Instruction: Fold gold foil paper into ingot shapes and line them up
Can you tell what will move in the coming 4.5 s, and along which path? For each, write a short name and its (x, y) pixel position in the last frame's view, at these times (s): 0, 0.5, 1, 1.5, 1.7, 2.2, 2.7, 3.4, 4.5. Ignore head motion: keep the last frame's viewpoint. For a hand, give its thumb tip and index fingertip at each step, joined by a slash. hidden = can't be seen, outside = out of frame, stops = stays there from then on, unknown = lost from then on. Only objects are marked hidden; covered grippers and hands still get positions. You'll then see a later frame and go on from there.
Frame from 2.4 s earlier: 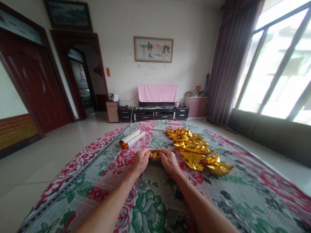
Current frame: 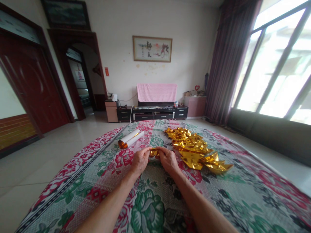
left hand: (148, 151)/(152, 148) (148, 151)/(151, 147) (148, 151)/(151, 148) (148, 151)/(152, 148) (149, 151)/(152, 148) (148, 151)/(152, 148) (148, 151)/(152, 148) (145, 146)/(148, 152) (143, 145)/(145, 144)

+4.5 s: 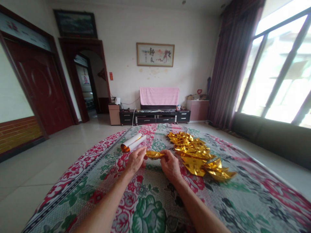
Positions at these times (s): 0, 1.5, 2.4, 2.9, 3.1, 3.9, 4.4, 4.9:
gold foil sheet folded into an ingot: (154, 155) (172, 162) (182, 155) (179, 157) (179, 157) (176, 160) (193, 163) (194, 165)
pointed gold foil ingot: (223, 175) (223, 175) (223, 175) (223, 175) (230, 177) (249, 195) (234, 193) (234, 193)
left hand: (145, 149)/(147, 148) (162, 162)/(166, 161) (174, 160)/(177, 159) (171, 159)/(174, 158) (171, 160)/(173, 159) (166, 162)/(170, 161) (185, 166)/(190, 166) (183, 166)/(190, 160)
right hand: (164, 158)/(160, 154) (183, 169)/(178, 155) (201, 169)/(196, 166) (199, 169)/(195, 168) (200, 167)/(196, 167) (204, 163)/(199, 162) (210, 158)/(205, 156) (206, 159)/(202, 158)

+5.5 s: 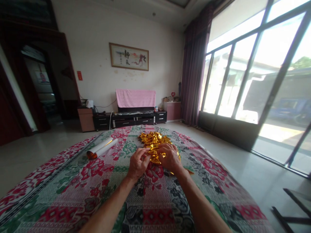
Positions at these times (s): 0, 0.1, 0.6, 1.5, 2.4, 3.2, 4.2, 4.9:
gold foil sheet folded into an ingot: (154, 154) (153, 154) (150, 154) (128, 156) (125, 159) stops
left hand: (148, 156)/(150, 149) (147, 157)/(151, 152) (142, 157)/(144, 152) (123, 157)/(128, 152) (120, 159)/(124, 154) stops
right hand: (160, 154)/(157, 154) (161, 155)/(156, 154) (160, 153)/(157, 152) (133, 154)/(128, 153) (130, 156)/(126, 154) stops

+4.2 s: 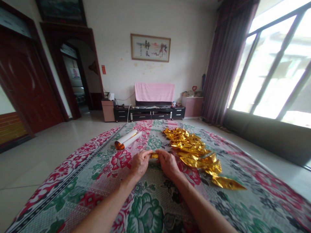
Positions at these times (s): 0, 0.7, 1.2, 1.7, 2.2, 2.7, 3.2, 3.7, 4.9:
gold foil sheet folded into an ingot: (155, 155) (153, 156) (153, 155) (153, 155) (153, 152) (169, 160) (195, 163) (195, 164) (196, 167)
pointed gold foil ingot: (228, 184) (228, 184) (228, 184) (228, 184) (228, 184) (228, 184) (228, 184) (230, 186) (220, 174)
left hand: (149, 154)/(154, 152) (147, 154)/(153, 151) (147, 154)/(153, 151) (148, 154)/(153, 151) (148, 151)/(150, 153) (164, 156)/(163, 152) (182, 166)/(187, 167) (184, 168)/(189, 170) (186, 165)/(190, 166)
right hand: (160, 153)/(155, 151) (159, 154)/(153, 151) (159, 153)/(154, 152) (159, 153)/(153, 152) (162, 158)/(159, 146) (179, 164)/(173, 162) (212, 171)/(202, 163) (238, 182)/(228, 173) (229, 171)/(219, 169)

